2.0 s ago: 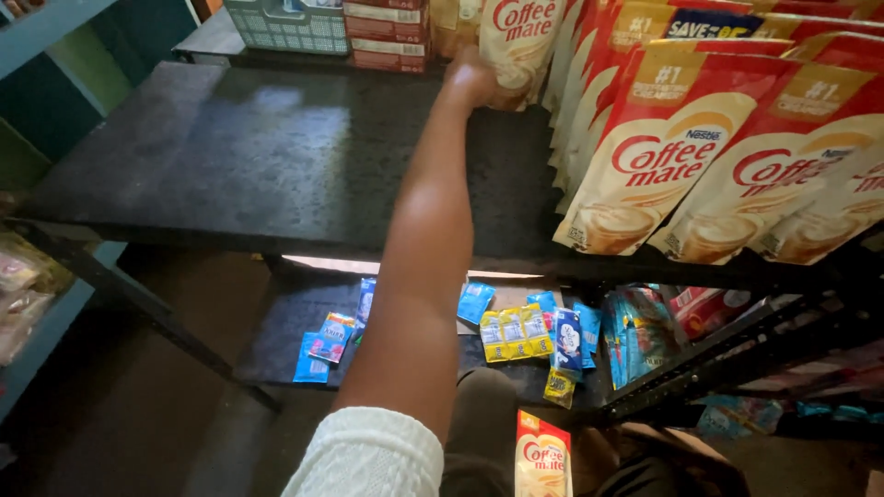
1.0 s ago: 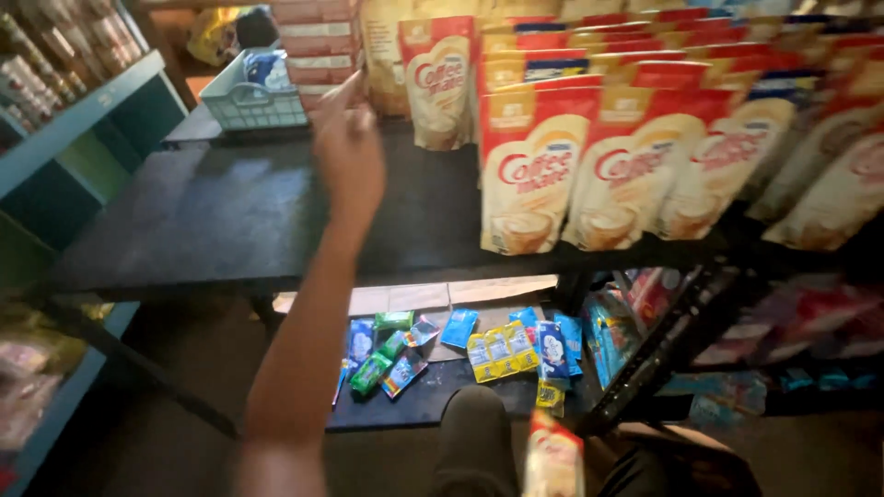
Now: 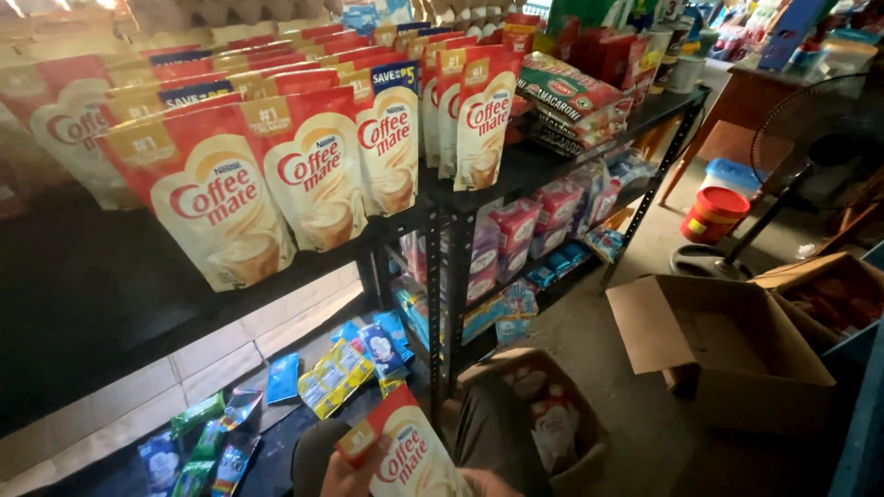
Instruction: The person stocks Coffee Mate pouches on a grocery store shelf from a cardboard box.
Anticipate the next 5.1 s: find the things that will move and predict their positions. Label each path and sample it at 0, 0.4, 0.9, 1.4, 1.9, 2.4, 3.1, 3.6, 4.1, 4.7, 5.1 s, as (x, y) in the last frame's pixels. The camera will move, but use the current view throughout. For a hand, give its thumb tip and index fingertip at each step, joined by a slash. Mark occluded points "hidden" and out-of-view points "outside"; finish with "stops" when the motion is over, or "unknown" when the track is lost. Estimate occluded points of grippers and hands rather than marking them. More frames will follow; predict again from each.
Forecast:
red and cream Coffee Mate pouch: (405, 454) (399, 462) (384, 469) (387, 496) (407, 439) (395, 459) (433, 453) outside (450, 482) (437, 474) (394, 464)
left hand: (384, 443)/(389, 429) (340, 428)/(346, 404) (367, 442)/(350, 433) (336, 441)/(332, 442) (341, 452)/(335, 442) (393, 486)/(403, 476) outside outside outside outside (388, 482)/(391, 462)
right hand: (454, 493)/(435, 473) (458, 476)/(448, 491) (450, 481)/(428, 488) outside (436, 477)/(432, 467) (411, 474)/(415, 445) (434, 454)/(425, 445) (440, 455)/(432, 440) (459, 448)/(455, 439) (439, 484)/(428, 486) (442, 479)/(417, 482)

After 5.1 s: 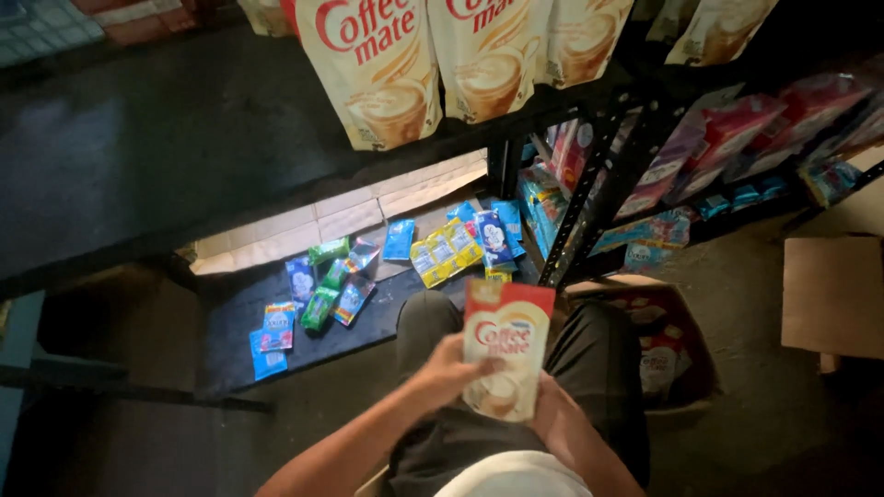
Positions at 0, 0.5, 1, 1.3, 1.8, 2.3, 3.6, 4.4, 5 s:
red and cream Coffee Mate pouch: (504, 348) (130, 27) outside outside outside outside outside hidden hidden
left hand: (499, 366)/(505, 348) (119, 53)/(104, 8) outside outside (279, 5)/outside outside (526, 279)/(524, 283) (474, 339)/(477, 319) (476, 326)/(486, 316)
right hand: (548, 378)/(520, 370) (551, 372)/(530, 367) (536, 362)/(517, 358) (538, 360)/(520, 353) (538, 364)/(523, 359) (539, 362)/(525, 356) (558, 345)/(536, 340) (704, 332)/(685, 326) (636, 338)/(637, 330)

